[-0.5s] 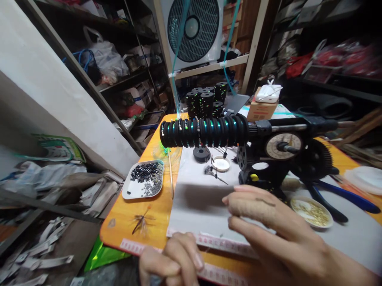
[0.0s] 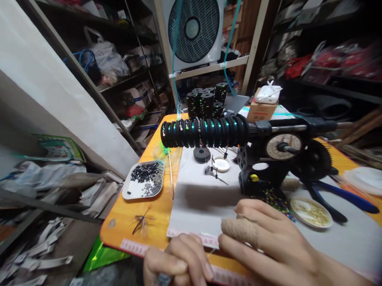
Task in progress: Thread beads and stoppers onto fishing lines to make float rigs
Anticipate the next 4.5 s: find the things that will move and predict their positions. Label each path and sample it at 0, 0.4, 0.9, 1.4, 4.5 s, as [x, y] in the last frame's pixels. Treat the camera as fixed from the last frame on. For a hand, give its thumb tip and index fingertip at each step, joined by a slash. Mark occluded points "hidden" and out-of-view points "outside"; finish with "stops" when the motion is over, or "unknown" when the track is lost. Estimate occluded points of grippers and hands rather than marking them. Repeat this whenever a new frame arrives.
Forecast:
grey bead bundle on wire threaders: hidden hidden [217, 227] [208, 226] [126, 186]
right hand: [232, 245]/[219, 245] [243, 230]/[231, 237] [232, 221]/[224, 227] [235, 223]/[229, 231] [232, 220]/[221, 221]

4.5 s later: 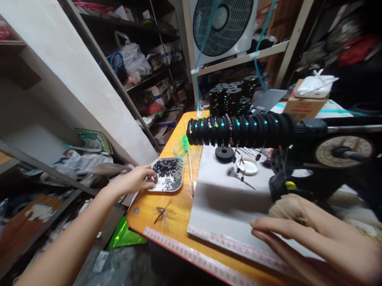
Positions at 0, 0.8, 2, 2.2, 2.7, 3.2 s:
grey bead bundle on wire threaders: [149, 178] [211, 208] [221, 212] [220, 211] [221, 212] [218, 214]
small black float seat: hidden [231, 225] [243, 231] [240, 230] [242, 232] [246, 234]
left hand: [156, 183]/[157, 184] [225, 220]/[224, 220] [236, 225]/[236, 223] [233, 224]/[234, 222] [235, 224]/[236, 224] [242, 229]/[237, 229]
right hand: [266, 229]/[252, 227] [270, 243]/[264, 250] [271, 236]/[264, 246] [272, 236]/[266, 247] [267, 234]/[262, 244] [260, 248]/[257, 240]

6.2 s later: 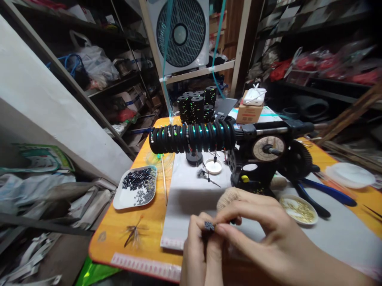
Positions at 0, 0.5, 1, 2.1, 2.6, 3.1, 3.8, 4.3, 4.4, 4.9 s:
grey bead bundle on wire threaders: [201, 224] [178, 224] [186, 238] [185, 216] [172, 226] [160, 236] outside outside outside [126, 215]
right hand: [219, 221]/[214, 231] [220, 231]/[214, 243] [219, 231]/[215, 243] [231, 217]/[226, 227] [230, 168]/[217, 174] [245, 169]/[226, 171] outside outside outside [207, 248]/[199, 255]

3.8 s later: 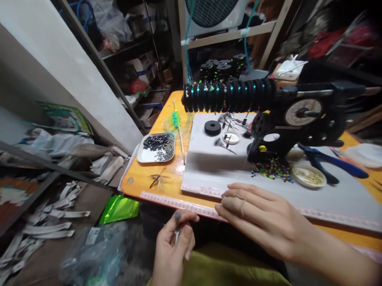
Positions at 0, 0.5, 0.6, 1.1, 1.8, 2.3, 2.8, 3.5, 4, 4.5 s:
grey bead bundle on wire threaders: [178, 216] [189, 216] [186, 210] [152, 165] [168, 177] [209, 186] [193, 185] [186, 192] [187, 191] [192, 187]
orange stopper bundle with wire loops: [158, 180] [158, 180] [158, 180] [158, 180] [177, 184] [225, 192] [212, 191] [206, 194] [207, 193] [211, 191]
left hand: [190, 222]/[194, 216] [211, 223]/[211, 234] [200, 214]/[201, 224] [163, 170]/[163, 169] [180, 179]/[179, 184] [230, 186]/[220, 194] [217, 187]/[214, 196] [209, 189]/[208, 196] [211, 188]/[209, 195] [218, 187]/[216, 195]
right hand: [236, 216]/[219, 214] [238, 226]/[214, 221] [235, 219]/[216, 217] [229, 185]/[223, 188] [232, 185]/[226, 189] [230, 183]/[225, 187] [232, 185]/[227, 190] [235, 185]/[230, 190] [234, 184]/[229, 188] [235, 191]/[226, 193]

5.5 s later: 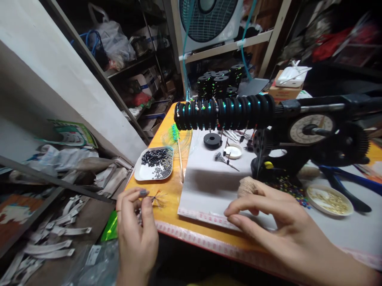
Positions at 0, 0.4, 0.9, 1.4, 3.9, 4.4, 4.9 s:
grey bead bundle on wire threaders: [143, 194] [214, 215] [205, 213] [194, 213] [162, 158] [190, 199] [195, 206]
small metal swivel: hidden hidden hidden hidden hidden [207, 212] [216, 223]
left hand: [149, 198]/[148, 196] [222, 220]/[226, 229] [213, 218]/[212, 221] [204, 220]/[208, 235] [171, 159]/[170, 154] [208, 208]/[202, 211] [217, 219]/[206, 221]
right hand: [233, 210]/[229, 221] [230, 216]/[224, 221] [231, 217]/[224, 224] [229, 225]/[224, 224] unknown

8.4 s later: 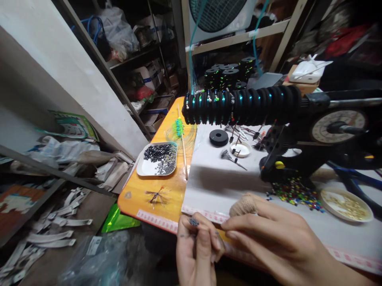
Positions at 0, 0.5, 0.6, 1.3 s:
grey bead bundle on wire threaders: [194, 223] [191, 238] [160, 244] [153, 191]
left hand: [203, 226]/[208, 241] [202, 235]/[210, 243] [172, 238]/[179, 244] [166, 192]/[167, 198]
right hand: [236, 231]/[225, 235] [237, 238]/[228, 243] [241, 233]/[232, 233] [239, 225]/[230, 230]

